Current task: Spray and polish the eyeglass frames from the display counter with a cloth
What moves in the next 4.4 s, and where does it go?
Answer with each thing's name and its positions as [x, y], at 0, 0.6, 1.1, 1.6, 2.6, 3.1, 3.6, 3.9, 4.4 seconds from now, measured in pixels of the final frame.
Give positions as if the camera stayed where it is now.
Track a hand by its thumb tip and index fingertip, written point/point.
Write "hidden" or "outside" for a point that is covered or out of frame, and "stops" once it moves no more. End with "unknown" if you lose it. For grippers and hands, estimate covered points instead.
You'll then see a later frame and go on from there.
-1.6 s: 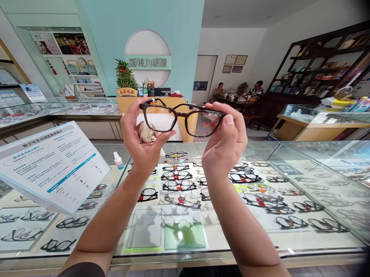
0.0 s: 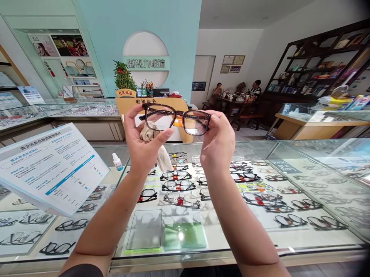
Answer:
dark-framed eyeglasses with orange tag: [178, 120] [177, 131] [175, 119] [160, 124] [142, 178] [140, 181] stops
beige polishing cloth: [153, 139] [154, 143] [154, 147] [140, 153] hidden hidden hidden hidden hidden
left hand: [179, 131]/[147, 101] [175, 132]/[161, 104] [175, 129]/[174, 129] [159, 129]/[156, 131] [140, 180]/[138, 182] [135, 175]/[132, 178] [129, 175]/[128, 173] [139, 170]/[140, 168] [143, 170]/[142, 171]
right hand: [212, 114]/[200, 115] [181, 127]/[178, 134] [177, 126]/[173, 126] [173, 138]/[178, 151] [179, 159]/[190, 170] [175, 159]/[186, 171] [175, 166]/[176, 162] [176, 166]/[175, 162] [175, 168]/[174, 166]

